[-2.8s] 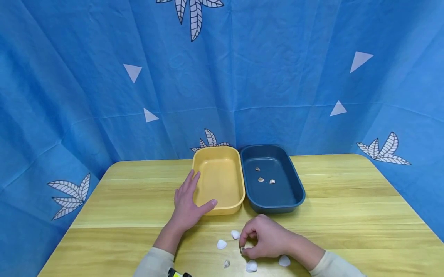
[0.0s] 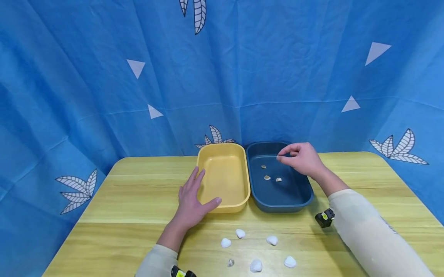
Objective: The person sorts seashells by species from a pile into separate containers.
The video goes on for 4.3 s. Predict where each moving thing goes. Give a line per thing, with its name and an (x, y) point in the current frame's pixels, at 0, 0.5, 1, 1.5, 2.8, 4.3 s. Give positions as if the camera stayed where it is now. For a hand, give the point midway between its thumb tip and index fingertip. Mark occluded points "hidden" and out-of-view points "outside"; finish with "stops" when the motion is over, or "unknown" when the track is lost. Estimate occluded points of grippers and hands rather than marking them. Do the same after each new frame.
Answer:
small beige seashell: (278, 158) (277, 158) (274, 182) stops
right hand: (278, 158) (277, 158) (278, 157) (276, 162) (237, 230) (232, 265)

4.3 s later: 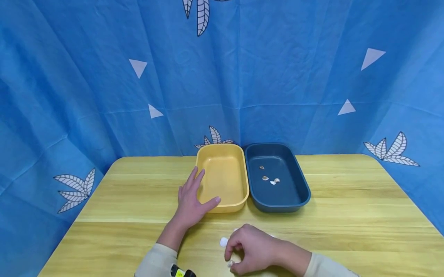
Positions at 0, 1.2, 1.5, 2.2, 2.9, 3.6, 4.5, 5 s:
small pale seashell: (230, 264) (232, 265) (231, 267) (233, 270) (230, 269) (230, 274) outside hidden
right hand: (231, 264) (235, 264) (235, 266) (236, 269) (232, 268) (234, 270) (231, 276) outside

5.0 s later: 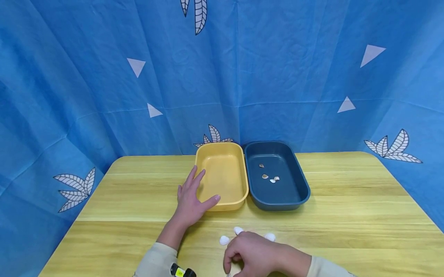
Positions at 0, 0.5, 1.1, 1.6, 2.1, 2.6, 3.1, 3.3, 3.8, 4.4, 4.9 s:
small pale seashell: hidden hidden (241, 240) (257, 193) (268, 169) (273, 159) (272, 160) (260, 172) stops
right hand: (232, 275) (232, 274) (244, 238) (259, 193) (270, 171) (273, 160) (273, 161) (273, 160) (275, 168) (274, 196) (272, 218)

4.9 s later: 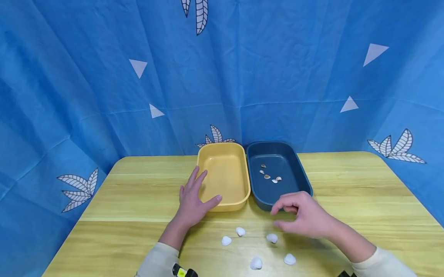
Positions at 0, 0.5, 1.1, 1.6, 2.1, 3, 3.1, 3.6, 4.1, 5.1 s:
white ribbed seashell: (272, 238) (272, 238) (271, 238) (271, 238) (271, 239) (260, 228) (260, 225) (251, 192) (242, 169) (230, 165)
right hand: (274, 219) (274, 233) (273, 239) (272, 238) (272, 240) (262, 228) (261, 225) (253, 194) (244, 171) (233, 167)

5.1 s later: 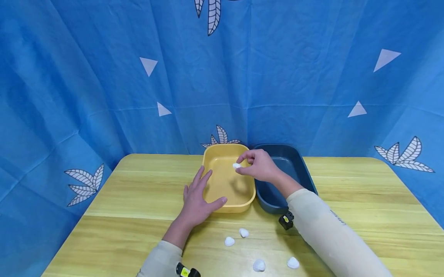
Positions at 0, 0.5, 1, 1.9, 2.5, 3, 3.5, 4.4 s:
white ribbed seashell: (237, 165) (237, 166) (243, 173) stops
right hand: (238, 167) (239, 167) (242, 168) (263, 193) (280, 222) (294, 251) (295, 261) (295, 264)

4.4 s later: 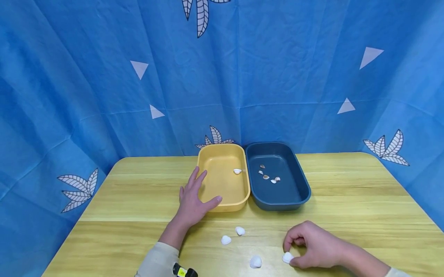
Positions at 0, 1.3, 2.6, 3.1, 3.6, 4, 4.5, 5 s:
white ribbed seashell: (288, 258) (287, 258) (285, 256) (285, 256) (278, 241) (267, 222) (259, 190) (248, 172)
right hand: (289, 257) (289, 258) (286, 257) (287, 257) (279, 243) (269, 223) (260, 192) (250, 174)

